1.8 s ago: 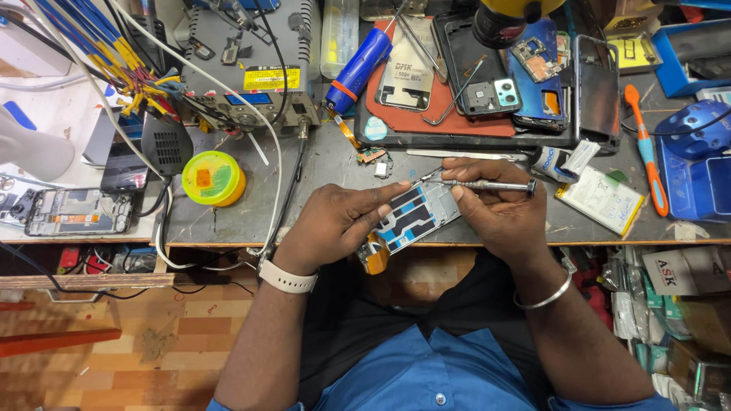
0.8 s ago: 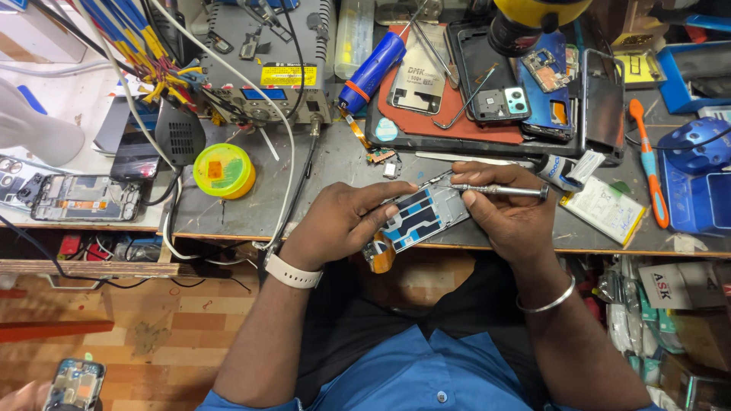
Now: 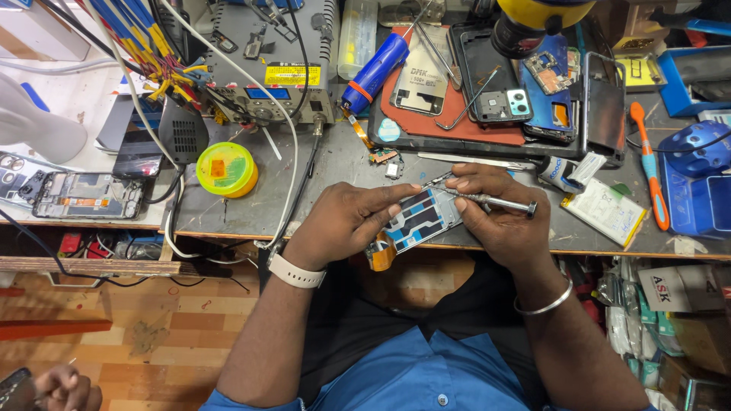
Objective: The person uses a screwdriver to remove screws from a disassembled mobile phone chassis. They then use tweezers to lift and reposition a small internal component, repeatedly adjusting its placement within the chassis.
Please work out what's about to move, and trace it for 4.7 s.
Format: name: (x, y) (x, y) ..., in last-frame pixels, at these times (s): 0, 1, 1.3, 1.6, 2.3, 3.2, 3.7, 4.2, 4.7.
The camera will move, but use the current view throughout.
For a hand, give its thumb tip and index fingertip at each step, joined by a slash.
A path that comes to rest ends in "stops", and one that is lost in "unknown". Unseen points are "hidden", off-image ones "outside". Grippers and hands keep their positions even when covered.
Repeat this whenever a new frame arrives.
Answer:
phone chassis with orange flex cable: (426, 215) (411, 222) (405, 226) (406, 226) (390, 232) (373, 232) (292, 215) (179, 315) (132, 233)
silver precision screwdriver: (489, 200) (473, 207) (475, 207) (476, 209) (460, 214) (473, 206) (412, 256) (293, 410) outside
left hand: (400, 213)/(418, 189) (380, 219)/(400, 194) (376, 223)/(394, 198) (376, 223)/(395, 198) (359, 228)/(378, 204) (346, 227)/(365, 200) (241, 215)/(250, 176) (85, 401)/(86, 293) (175, 371)/(184, 327)
right hand: (458, 204)/(460, 190) (442, 208)/(444, 193) (445, 209)/(445, 194) (446, 211)/(446, 196) (430, 216)/(430, 201) (443, 204)/(449, 187) (368, 233)/(381, 213) (233, 405)/(270, 353) outside

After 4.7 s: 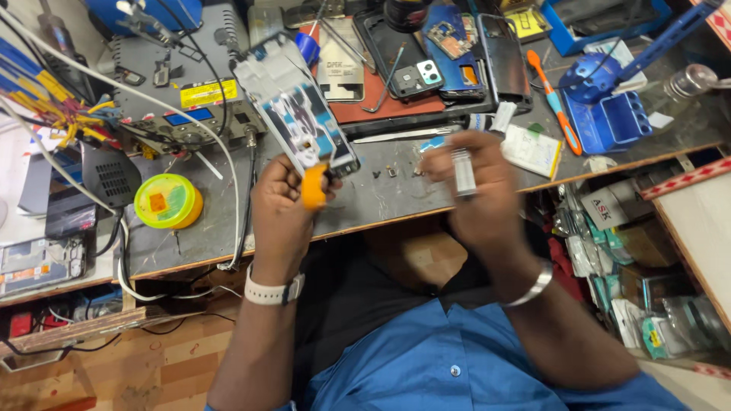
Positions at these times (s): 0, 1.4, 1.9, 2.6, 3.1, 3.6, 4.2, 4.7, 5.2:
phone chassis with orange flex cable: (297, 111) (309, 92) (303, 99) (305, 107) (314, 108) (313, 122) (303, 140) (304, 133) (303, 119)
silver precision screwdriver: (463, 167) (143, 228) (138, 246) (436, 120) (433, 123) (419, 122) (391, 128) stops
left hand: (325, 174)/(321, 160) (319, 147)/(306, 128) (314, 154)/(306, 138) (320, 161)/(314, 144) (331, 161)/(324, 148) (339, 172)/(331, 160) (330, 188)/(325, 177) (331, 182)/(326, 173) (329, 167)/(323, 157)
right hand: (438, 160)/(449, 138) (170, 238)/(166, 237) (157, 257)/(151, 256) (407, 125)/(412, 113) (407, 122)/(408, 112) (389, 121)/(392, 115) (359, 129)/(363, 123) (366, 131)/(366, 128) (372, 123)/(373, 118)

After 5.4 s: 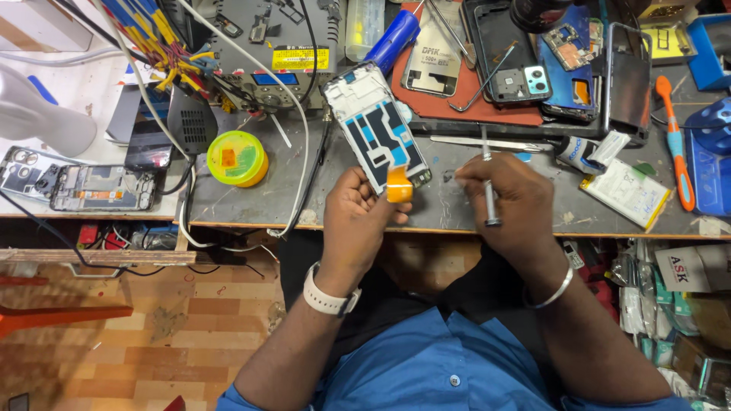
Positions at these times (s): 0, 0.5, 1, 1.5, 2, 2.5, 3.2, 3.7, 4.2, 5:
phone chassis with orange flex cable: (376, 130) (370, 140) (367, 139) (368, 141) (367, 145) (412, 221) (411, 243) (427, 318) (446, 334) (450, 339)
silver precision screwdriver: (488, 185) (503, 195) (481, 153) stops
left hand: (395, 187)/(391, 174) (391, 193)/(386, 180) (390, 195)/(384, 181) (387, 196)/(384, 183) (388, 196)/(381, 186) (443, 285)/(436, 264) (443, 309)/(438, 282) (383, 298)/(374, 250) (416, 291)/(413, 282) (433, 325)/(430, 286)
right hand: (467, 177)/(464, 172) (485, 198)/(480, 179) (475, 176)/(508, 162) (429, 223)/(427, 213) (441, 229)/(444, 221) (459, 243)/(465, 236) (453, 272)/(458, 263) (479, 312)/(478, 306) (497, 326)/(495, 318) (502, 346)/(506, 341)

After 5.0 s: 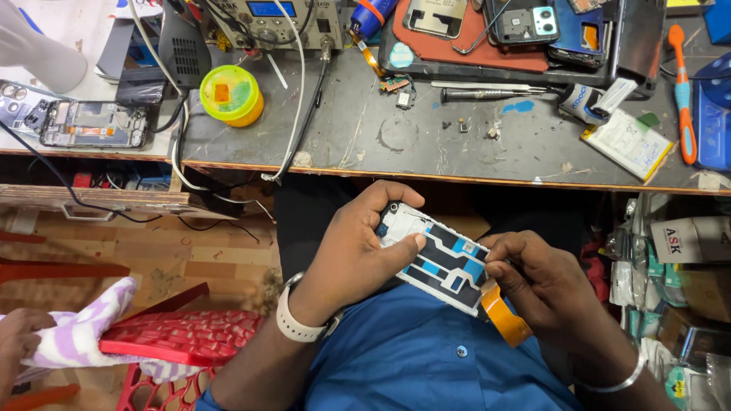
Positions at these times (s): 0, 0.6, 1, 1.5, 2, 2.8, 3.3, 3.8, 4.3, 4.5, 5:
phone chassis with orange flex cable: (436, 259) (431, 262) (428, 260) (427, 260) (426, 262) (424, 267) (424, 265) (432, 269) (442, 220) (445, 161) (448, 112)
left hand: (420, 240)/(419, 203) (427, 248)/(425, 216) (422, 240)/(421, 215) (419, 239)/(414, 210) (423, 238)/(412, 206) (421, 236)/(415, 219) (414, 231)/(406, 216) (420, 236)/(414, 218) (423, 192)/(411, 172) (428, 132)/(413, 110) (424, 91)/(409, 73)
right hand: (488, 268)/(491, 265) (442, 247)/(444, 236) (439, 246)/(447, 240) (440, 239)/(453, 236) (438, 236)/(454, 236) (438, 251)/(453, 248) (447, 258)/(449, 234) (445, 252)/(447, 245) (457, 196)/(446, 194) (466, 147)/(461, 138) (453, 109)/(459, 84)

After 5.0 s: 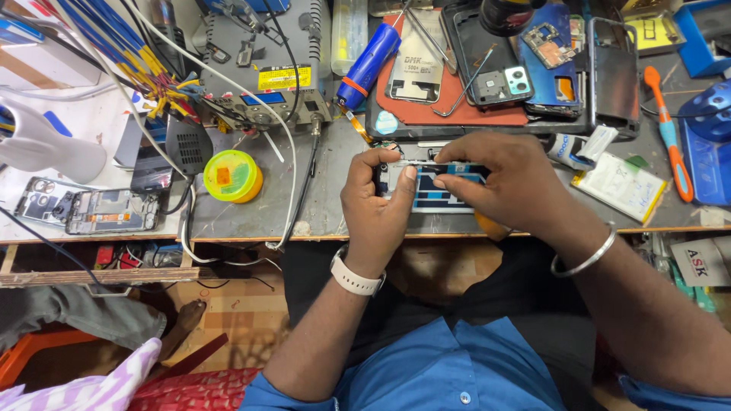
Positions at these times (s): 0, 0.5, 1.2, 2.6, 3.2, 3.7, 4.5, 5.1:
phone chassis with orange flex cable: (436, 187) (432, 182) (432, 190) (428, 194) stops
left hand: (411, 170)/(395, 155) (406, 169)/(400, 158) (410, 171)/(401, 161) (407, 173)/(394, 167) (406, 177)/(393, 172) (406, 180)/(392, 176) (406, 181)/(391, 176) (395, 184)/(379, 151)
right hand: (441, 185)/(445, 160) (432, 172)/(437, 158) (436, 175)/(439, 163) (432, 183)/(433, 170) (433, 187)/(433, 173) (435, 189)/(430, 172) (439, 193)/(436, 182) (440, 183)/(446, 161)

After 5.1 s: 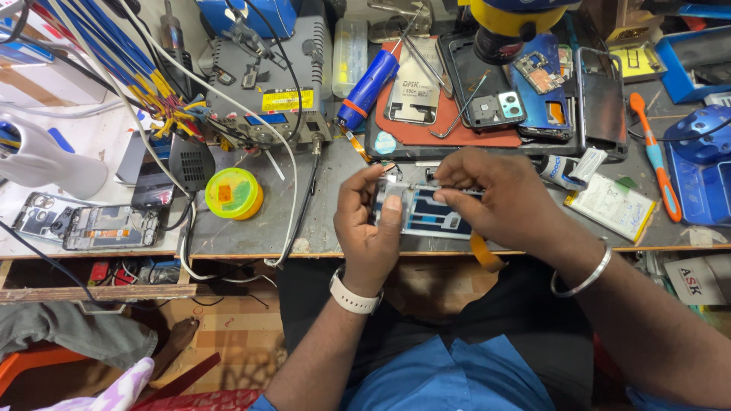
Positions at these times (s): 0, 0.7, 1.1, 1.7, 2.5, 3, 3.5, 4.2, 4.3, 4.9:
left hand: (395, 201)/(379, 169) (401, 196)/(384, 167) (411, 189)/(396, 163) (415, 190)/(412, 180) stops
right hand: (438, 200)/(444, 179) (424, 199)/(423, 186) (423, 197)/(426, 188) (420, 203)/(420, 196) (430, 204)/(428, 190) (428, 201)/(425, 186) stops

